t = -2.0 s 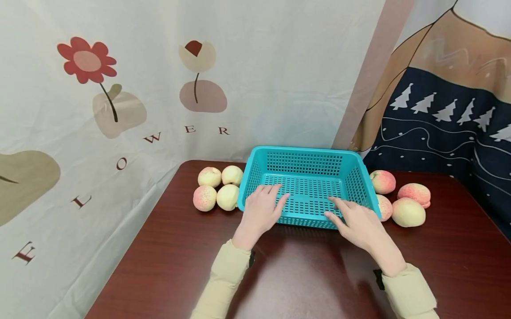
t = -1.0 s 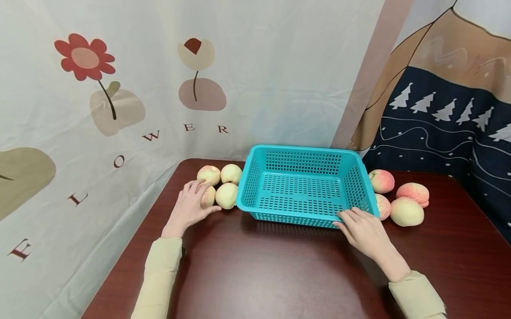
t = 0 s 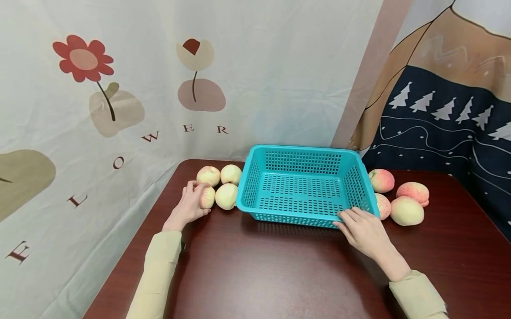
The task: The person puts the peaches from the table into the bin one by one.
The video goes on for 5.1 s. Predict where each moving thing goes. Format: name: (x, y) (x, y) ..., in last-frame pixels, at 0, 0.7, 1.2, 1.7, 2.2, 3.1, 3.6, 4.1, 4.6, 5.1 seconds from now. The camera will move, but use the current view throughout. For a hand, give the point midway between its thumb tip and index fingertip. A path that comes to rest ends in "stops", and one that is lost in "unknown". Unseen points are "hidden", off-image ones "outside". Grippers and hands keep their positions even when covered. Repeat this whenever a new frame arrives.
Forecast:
pink and yellow peach: (204, 197) (200, 197) (202, 192) (213, 182) (239, 167) (271, 159) (274, 161) (275, 166) (272, 172) (271, 173)
left hand: (201, 198) (195, 198) (197, 192) (209, 184) (235, 167) (268, 160) (272, 163) (273, 163) (270, 165) (271, 172)

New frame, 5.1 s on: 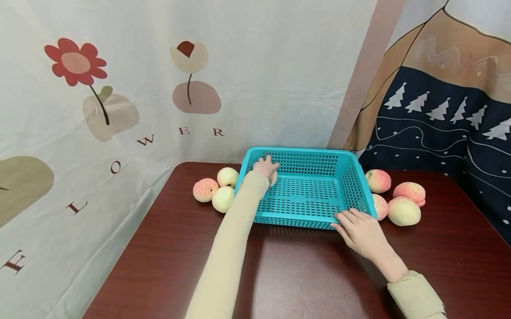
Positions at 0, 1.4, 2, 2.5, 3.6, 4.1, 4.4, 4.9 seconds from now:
pink and yellow peach: (205, 190) (205, 190) (205, 190) (205, 190) (206, 189) (203, 190) (201, 187) (205, 175)
left hand: (268, 174) (268, 162) (236, 159) (206, 174) (205, 181) (201, 181) (198, 178) (203, 166)

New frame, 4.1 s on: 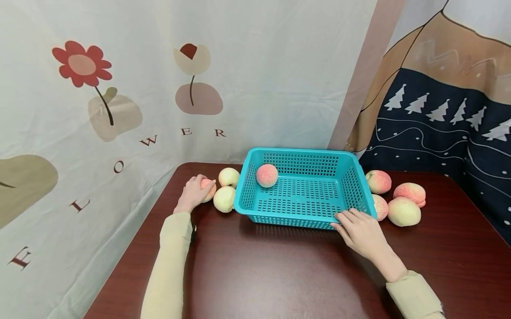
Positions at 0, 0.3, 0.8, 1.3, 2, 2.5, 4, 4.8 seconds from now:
pink and yellow peach: (205, 190) (203, 186) (207, 175) (226, 163) (259, 153) (276, 155) (291, 173) (290, 176)
left hand: (203, 181) (200, 178) (205, 166) (225, 157) (260, 150) (278, 153) (295, 172) (295, 174)

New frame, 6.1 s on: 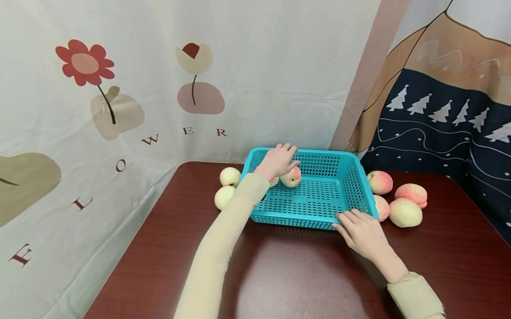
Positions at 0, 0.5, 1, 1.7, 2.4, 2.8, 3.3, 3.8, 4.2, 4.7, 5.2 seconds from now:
pale yellow peach with pink blush: (225, 198) (225, 198) (225, 198) (225, 198) (227, 198) (228, 199) (228, 199) (226, 191) (224, 179) (243, 164) (266, 159)
left hand: (291, 157) (279, 152) (256, 155) (226, 179) (230, 195) (230, 201) (231, 199) (226, 193) (224, 179) (244, 164) (268, 161)

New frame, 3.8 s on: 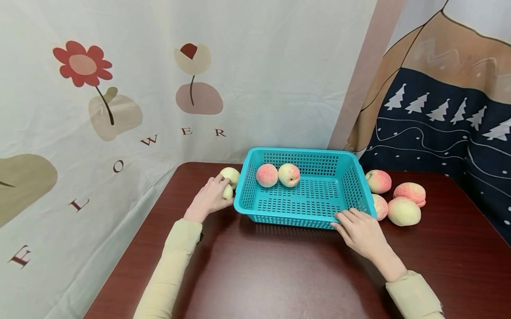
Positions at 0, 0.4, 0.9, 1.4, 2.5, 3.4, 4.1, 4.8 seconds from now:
pale yellow peach with pink blush: (224, 191) (222, 179) (241, 164) (264, 158) (307, 168) (315, 174) (313, 177) (314, 178)
left hand: (225, 193) (223, 179) (242, 164) (267, 161) (312, 172) (320, 178) (315, 175) (316, 178)

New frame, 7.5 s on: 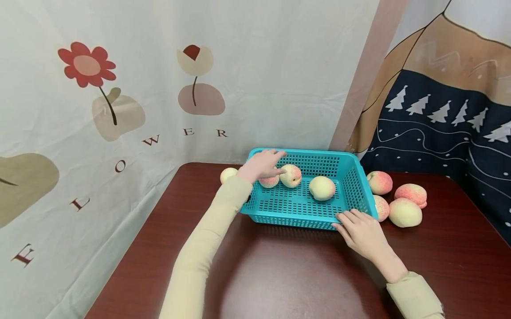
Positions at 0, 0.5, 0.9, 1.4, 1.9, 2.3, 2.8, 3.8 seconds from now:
pale yellow peach: (229, 177) (229, 177) (229, 177) (232, 179) (232, 179) (231, 172) (238, 156) (299, 162)
left hand: (280, 164) (237, 159) (231, 172) (233, 177) (231, 178) (229, 171) (237, 155) (299, 165)

